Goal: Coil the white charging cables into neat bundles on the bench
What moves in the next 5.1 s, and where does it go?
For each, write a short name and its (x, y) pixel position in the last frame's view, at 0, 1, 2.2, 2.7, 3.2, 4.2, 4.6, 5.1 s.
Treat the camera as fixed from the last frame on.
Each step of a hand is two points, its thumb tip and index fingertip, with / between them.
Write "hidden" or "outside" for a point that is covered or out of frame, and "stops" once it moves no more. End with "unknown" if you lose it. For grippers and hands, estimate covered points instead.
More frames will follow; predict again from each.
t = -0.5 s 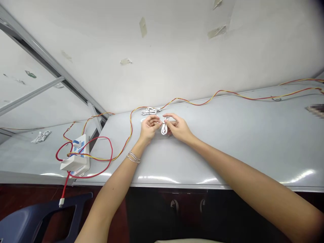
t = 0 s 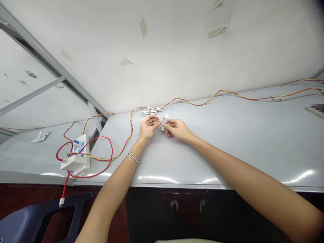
white coiled charging cable: (164, 124) (167, 123) (168, 117) (171, 113) stops
white coiled charging cable: (144, 121) (144, 121) (152, 121) (159, 121) (162, 119) (165, 121) stops
left hand: (162, 123)/(157, 119) (165, 125)/(165, 118) (153, 126)/(152, 119) (161, 120)/(159, 118) (162, 122)/(156, 115) (163, 124)/(163, 121) stops
right hand: (161, 124)/(164, 128) (165, 115)/(169, 128) (167, 129)/(167, 125) (162, 128)/(163, 124) (164, 127)/(167, 128) (162, 131)/(170, 127) (161, 130)/(168, 126) (162, 126)/(163, 124)

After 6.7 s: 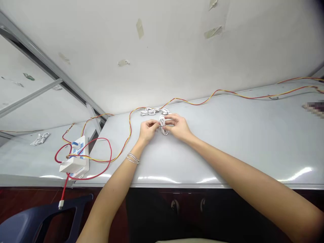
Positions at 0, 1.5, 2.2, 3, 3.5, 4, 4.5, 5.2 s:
white coiled charging cable: (163, 125) (162, 124) (169, 118) (168, 119) (168, 119) (168, 120) (162, 125) (158, 124)
left hand: (162, 122)/(160, 125) (153, 116)/(153, 119) (155, 118)/(153, 121) (157, 121)/(156, 122) (158, 122)/(158, 121) (157, 123)/(159, 121) (167, 125)/(165, 122) (159, 120)/(158, 121)
right hand: (162, 128)/(163, 119) (164, 130)/(165, 132) (166, 123)/(166, 124) (166, 124)/(167, 124) (166, 124)/(167, 124) (165, 124)/(166, 124) (162, 130)/(159, 128) (158, 131)/(165, 134)

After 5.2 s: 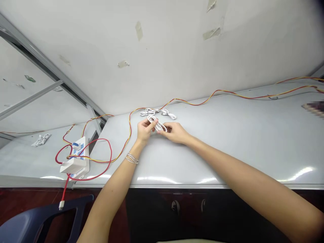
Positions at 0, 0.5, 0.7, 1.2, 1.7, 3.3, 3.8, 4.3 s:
black twist tie: hidden hidden hidden hidden hidden (162, 120) (156, 122) (160, 124)
left hand: (158, 121)/(157, 122) (159, 122)/(161, 122) (164, 124)/(165, 124) (166, 124)/(162, 132) (158, 119)/(157, 124) unknown
right hand: (157, 132)/(165, 135) (158, 132)/(158, 133) (159, 127)/(157, 129) (162, 128)/(163, 131) (157, 133)/(161, 132) (165, 121)/(165, 124) (163, 123)/(162, 126) (164, 124)/(163, 127)

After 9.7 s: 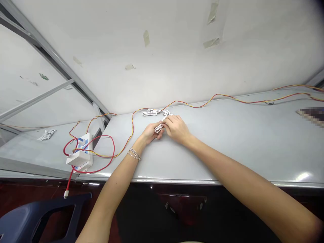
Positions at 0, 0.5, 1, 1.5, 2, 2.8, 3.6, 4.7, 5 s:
white coiled charging cable: (167, 113) (167, 113) (167, 113) (167, 113) (167, 113) (167, 113) (175, 118) (166, 124) (169, 123)
white coiled charging cable: (160, 126) (161, 125) (166, 125) (166, 121) (166, 125) (163, 123) (153, 117) stops
left hand: (164, 120)/(164, 128) (164, 121)/(164, 127) (166, 123)/(165, 127) (166, 123)/(167, 122) (168, 125)/(166, 123) (166, 124)/(164, 121) (155, 120)/(149, 116) (165, 124)/(165, 124) (166, 126)/(165, 123)
right hand: (163, 123)/(163, 126) (165, 124)/(164, 126) (167, 122)/(167, 125) (168, 121)/(167, 123) (166, 122)/(168, 125) (166, 124)/(167, 125) (174, 122)/(174, 119) (164, 123)/(169, 124) (165, 120)/(167, 125)

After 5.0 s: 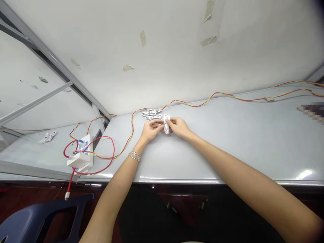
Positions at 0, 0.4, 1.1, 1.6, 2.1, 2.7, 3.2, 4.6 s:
right hand: (164, 120)/(166, 125) (165, 119)/(167, 127) (163, 124)/(163, 121) (163, 123)/(164, 122) (167, 125)/(163, 122) (165, 124)/(163, 122) (164, 125)/(162, 123) (163, 129)/(159, 123)

